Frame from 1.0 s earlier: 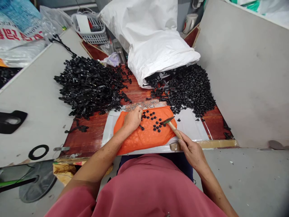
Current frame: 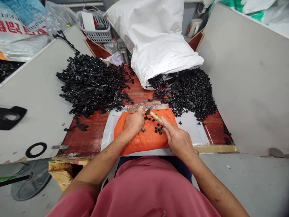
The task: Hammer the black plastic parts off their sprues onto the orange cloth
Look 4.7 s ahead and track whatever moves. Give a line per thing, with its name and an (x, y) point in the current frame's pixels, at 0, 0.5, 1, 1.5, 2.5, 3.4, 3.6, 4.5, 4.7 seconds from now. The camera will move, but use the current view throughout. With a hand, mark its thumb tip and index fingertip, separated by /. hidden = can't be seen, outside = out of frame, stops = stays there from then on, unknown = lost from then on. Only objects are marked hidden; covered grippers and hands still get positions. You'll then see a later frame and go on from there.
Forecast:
small hammer with wooden handle: (158, 119) (156, 121) (175, 128) (192, 135) (193, 134) (193, 135) (193, 134) (158, 116) (156, 117)
black plastic sprue: (143, 127) (141, 128) (72, 35) hidden hidden hidden hidden hidden hidden
black plastic sprue: hidden hidden hidden (163, 93) (137, 122) (141, 114) (143, 114) stops
left hand: (142, 114)/(141, 114) (142, 115)/(142, 115) (101, 46)/(94, 40) (160, 95)/(160, 97) (143, 125)/(140, 122) (142, 115)/(141, 117) (143, 115)/(142, 118) stops

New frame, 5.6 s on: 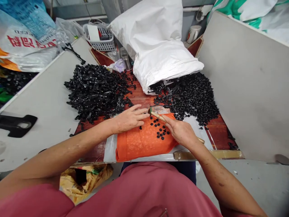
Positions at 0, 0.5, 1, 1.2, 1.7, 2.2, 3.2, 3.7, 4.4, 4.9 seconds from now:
small hammer with wooden handle: (161, 118) (180, 127) (179, 127) (173, 122) (165, 117) (162, 119) (161, 119) (158, 120) (163, 123) (164, 119)
black plastic sprue: (141, 122) (145, 124) (145, 124) (145, 124) (146, 124) (147, 123) (156, 128) (154, 130) (149, 133) (155, 136)
left hand: (142, 124)/(141, 129) (147, 115)/(145, 121) (149, 116)/(147, 121) (150, 116)/(147, 120) (149, 116)/(146, 122) (148, 116)/(148, 119) (157, 131)/(157, 120) (154, 135)/(156, 127) (149, 130)/(154, 123) (157, 133)/(161, 123)
right hand: (169, 124)/(163, 115) (186, 136)/(182, 126) (185, 135)/(181, 125) (180, 131)/(175, 120) (170, 126)/(166, 115) (168, 126)/(165, 117) (158, 130)/(158, 131) (156, 130)/(157, 132) (162, 132)/(160, 132) (162, 130)/(161, 128)

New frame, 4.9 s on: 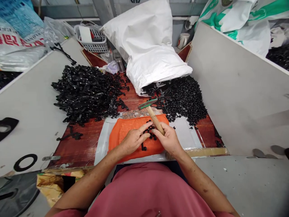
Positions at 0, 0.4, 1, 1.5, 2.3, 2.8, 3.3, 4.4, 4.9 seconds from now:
small hammer with wooden handle: (155, 120) (159, 122) (172, 132) (167, 131) (161, 127) (155, 127) (154, 128) hidden (180, 135)
black plastic sprue: (147, 136) (137, 132) (141, 132) (141, 132) (142, 133) (142, 134) (142, 133) hidden hidden
left hand: (149, 134)/(153, 124) (138, 124)/(138, 128) (140, 121)/(142, 123) (140, 121)/(142, 123) (141, 122)/(140, 122) (141, 122)/(140, 122) (140, 122)/(140, 122) (102, 85)/(94, 68) (107, 75)/(96, 59)
right hand: (154, 130)/(152, 129) (157, 132)/(156, 130) (176, 142)/(172, 137) (171, 140)/(168, 133) (167, 137)/(163, 125) (163, 136)/(158, 125) (161, 135)/(157, 126) unknown

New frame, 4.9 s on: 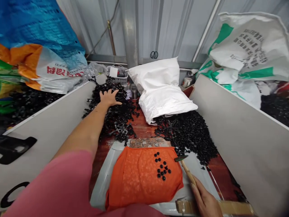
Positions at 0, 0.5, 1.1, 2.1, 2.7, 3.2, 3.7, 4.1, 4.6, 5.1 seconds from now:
small hammer with wooden handle: (190, 175) (191, 175) (191, 177) (208, 169) (174, 176) (145, 209) (192, 191) (191, 193) (190, 187) (168, 183)
black plastic sprue: hidden hidden (175, 122) (180, 160) (166, 176) (159, 186) (153, 176) (152, 177) (156, 181) (157, 181)
left hand: (122, 102)/(117, 89) (119, 102)/(116, 98) (175, 130)/(177, 130) (176, 159)/(176, 159) (174, 175)/(169, 162) (167, 191)/(160, 192) (156, 172)/(150, 181) (158, 174)/(149, 181) (158, 182)/(160, 165) (163, 177)/(157, 164)
right hand: (192, 184)/(189, 174) (195, 185)/(188, 173) (195, 186)/(188, 174) (204, 177)/(198, 169) (172, 184)/(172, 188) (157, 209)/(152, 205) (198, 208)/(192, 190) (196, 208)/(190, 190) (192, 203)/(185, 194) (162, 200)/(164, 197)

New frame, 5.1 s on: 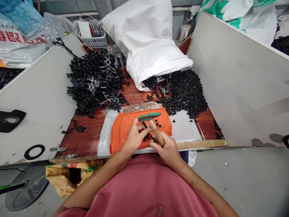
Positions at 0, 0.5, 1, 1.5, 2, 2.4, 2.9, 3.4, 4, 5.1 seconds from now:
small hammer with wooden handle: (157, 132) (163, 131) (169, 128) (180, 131) (180, 131) (174, 125) (161, 117) (162, 114) (167, 118) (158, 119)
black plastic sprue: (147, 132) (147, 134) (151, 141) (136, 124) (141, 122) stops
left hand: (152, 128)/(148, 121) (147, 128)/(139, 117) (154, 137)/(157, 144) (140, 117)/(140, 122) (144, 114)/(142, 119) (145, 115)/(143, 119) (145, 115)/(144, 118) (144, 113)/(142, 120) (145, 115)/(143, 121) (146, 116)/(144, 120)
right hand: (151, 143)/(154, 141) (156, 137)/(159, 140) (158, 136)/(161, 137) (175, 139)/(174, 135) (176, 138)/(174, 134) (176, 133)/(172, 127) (166, 125)/(162, 115) (167, 122)/(163, 112) (171, 125)/(168, 115) (164, 125)/(160, 116)

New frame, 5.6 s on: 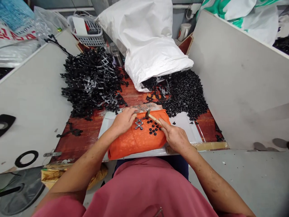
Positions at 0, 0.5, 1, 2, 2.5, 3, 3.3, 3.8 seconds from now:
small hammer with wooden handle: (158, 122) (157, 122) (172, 126) (172, 127) (171, 124) (162, 118) (163, 117) (167, 123)
black plastic sprue: (139, 124) (137, 115) (145, 118) stops
left hand: (136, 114)/(138, 113) (141, 116)/(138, 122) (142, 114)/(142, 120) (147, 114)/(142, 121) (147, 115)/(141, 122) (148, 116)/(143, 122) (148, 116)/(142, 122) (148, 114)/(140, 120)
right hand: (163, 128)/(159, 119) (163, 130)/(159, 120) (177, 133)/(174, 123) (176, 134)/(173, 124) (176, 132)/(173, 123) (167, 126)/(163, 115) (169, 125)/(165, 113) (172, 129)/(168, 119)

